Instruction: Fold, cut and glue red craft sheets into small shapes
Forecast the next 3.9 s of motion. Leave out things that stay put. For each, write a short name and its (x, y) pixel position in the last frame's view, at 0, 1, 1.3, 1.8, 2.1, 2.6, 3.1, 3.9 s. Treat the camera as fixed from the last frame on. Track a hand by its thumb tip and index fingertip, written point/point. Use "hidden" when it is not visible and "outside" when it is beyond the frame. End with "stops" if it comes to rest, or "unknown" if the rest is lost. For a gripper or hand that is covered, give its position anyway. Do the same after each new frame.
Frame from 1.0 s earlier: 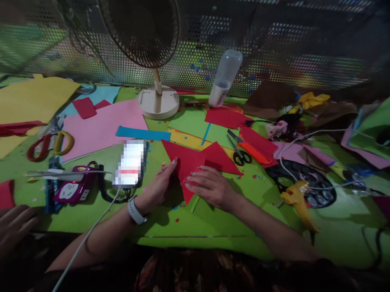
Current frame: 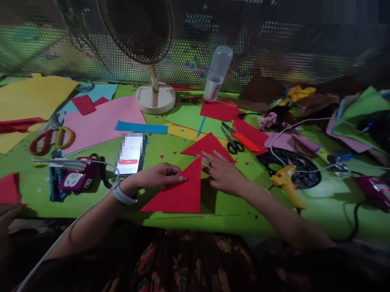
red triangular craft sheet: (182, 194) (180, 132) (187, 119) stops
red triangular craft sheet: (207, 148) (231, 136) (212, 157) (201, 194) (197, 194) (193, 188) (184, 188) (191, 193)
left hand: (188, 178)/(175, 186) (177, 126)/(176, 125) (184, 134)/(184, 126) (192, 177)/(192, 182) (191, 180)/(194, 183) (185, 176)/(185, 180) (181, 176)/(180, 181) (183, 175)/(176, 183)
right hand: (204, 176)/(197, 165) (242, 136)/(237, 137) (222, 152)/(218, 152) (200, 179)/(201, 183) (196, 180)/(197, 184) (208, 170)/(205, 168) (212, 172)/(210, 175) (199, 182)/(197, 183)

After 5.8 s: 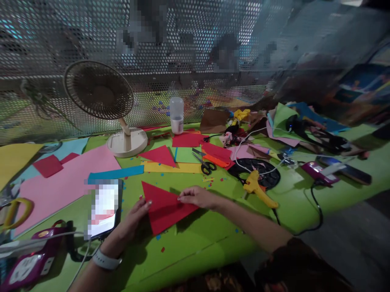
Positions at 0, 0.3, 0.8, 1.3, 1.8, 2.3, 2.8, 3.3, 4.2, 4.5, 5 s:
red triangular craft sheet: (164, 208) (163, 208) (155, 202) (158, 202) (159, 206) (171, 197) (172, 194) (169, 192) (177, 203) stops
right hand: (178, 199)/(180, 202) (174, 204)/(178, 207) (185, 205)/(188, 207) (180, 194)/(182, 197) (181, 195)/(188, 198) (190, 180)/(196, 183) (187, 179)/(185, 180) (182, 191)/(185, 193) (188, 207)/(181, 208) (189, 207)/(179, 204) (188, 207)/(177, 205)

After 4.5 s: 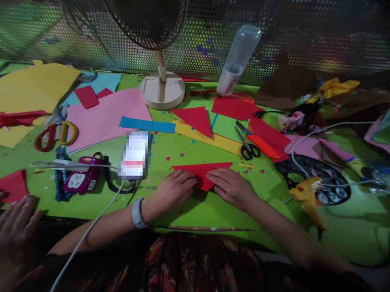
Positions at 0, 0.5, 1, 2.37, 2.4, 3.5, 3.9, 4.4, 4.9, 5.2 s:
red triangular craft sheet: (204, 174) (203, 174) (203, 174) (195, 208) (195, 199) (198, 168) stops
left hand: (194, 187)/(200, 181) (189, 185)/(199, 178) (189, 184)/(197, 179) (196, 178)/(195, 183) (194, 176)/(194, 177) (189, 182)/(191, 182) (189, 179)/(188, 181) (170, 177)/(169, 179) (214, 221)/(208, 178) (213, 220)/(205, 175)
right hand: (215, 183)/(205, 177) (213, 183)/(202, 177) (218, 181)/(208, 176) (216, 183)/(200, 182) (218, 181)/(202, 179) (207, 181)/(207, 180) stops

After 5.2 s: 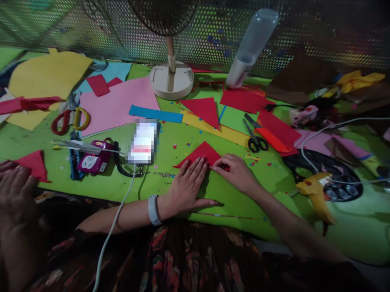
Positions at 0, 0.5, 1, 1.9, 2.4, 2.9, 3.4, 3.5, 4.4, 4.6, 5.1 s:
left hand: (217, 206)/(211, 164) (217, 205)/(211, 163) (216, 203)/(212, 164) (215, 200)/(209, 165) (211, 203)/(205, 165) (191, 199)/(187, 164) (184, 192)/(181, 162) (185, 188)/(180, 160) (205, 165)/(193, 170) stops
right hand: (212, 167)/(214, 169) (212, 166)/(214, 168) (226, 167)/(228, 169) (205, 198)/(207, 166) (207, 195)/(208, 167) (222, 192)/(226, 166) (229, 180)/(233, 162) (228, 167)/(230, 164) (208, 168)/(219, 169) (226, 170)/(239, 172) (205, 170)/(217, 171)

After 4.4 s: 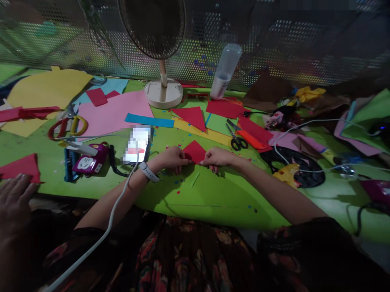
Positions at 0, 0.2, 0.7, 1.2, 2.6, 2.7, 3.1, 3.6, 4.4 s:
left hand: (195, 163)/(184, 168) (196, 163)/(184, 168) (196, 164)/(183, 169) (176, 165)/(163, 173) (178, 164)/(182, 162) (179, 164)/(182, 162) (180, 165)/(182, 165) (176, 164)/(178, 161) (183, 182)/(182, 180)
right hand: (197, 166)/(208, 166) (214, 167)/(225, 167) (195, 167)/(206, 168) (197, 166)/(207, 168) (198, 166)/(199, 164) (199, 166)/(199, 164) (199, 166)/(200, 165) (199, 167)/(201, 165) (200, 164)/(202, 164)

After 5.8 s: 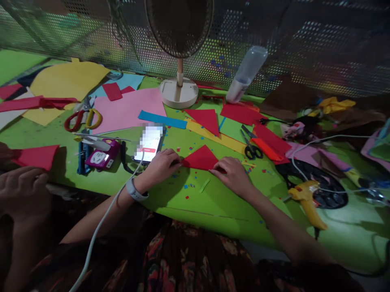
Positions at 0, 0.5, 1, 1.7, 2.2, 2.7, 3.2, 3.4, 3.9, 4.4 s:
left hand: (182, 163)/(181, 164) (188, 168)/(195, 163) (190, 167)/(198, 166) (192, 167)/(194, 166) (188, 162)/(185, 163) (213, 201)/(209, 164) (212, 199)/(209, 163) (212, 199)/(209, 163) (211, 198)/(210, 163) (211, 196)/(209, 164)
right hand: (211, 170)/(215, 170) (212, 167)/(217, 169) (212, 168)/(216, 167) (207, 169)/(209, 168) (208, 166)/(212, 168) (208, 166)/(211, 168) (207, 165)/(211, 167) (211, 165)/(215, 167) (232, 163)/(233, 167) (202, 187)/(206, 164)

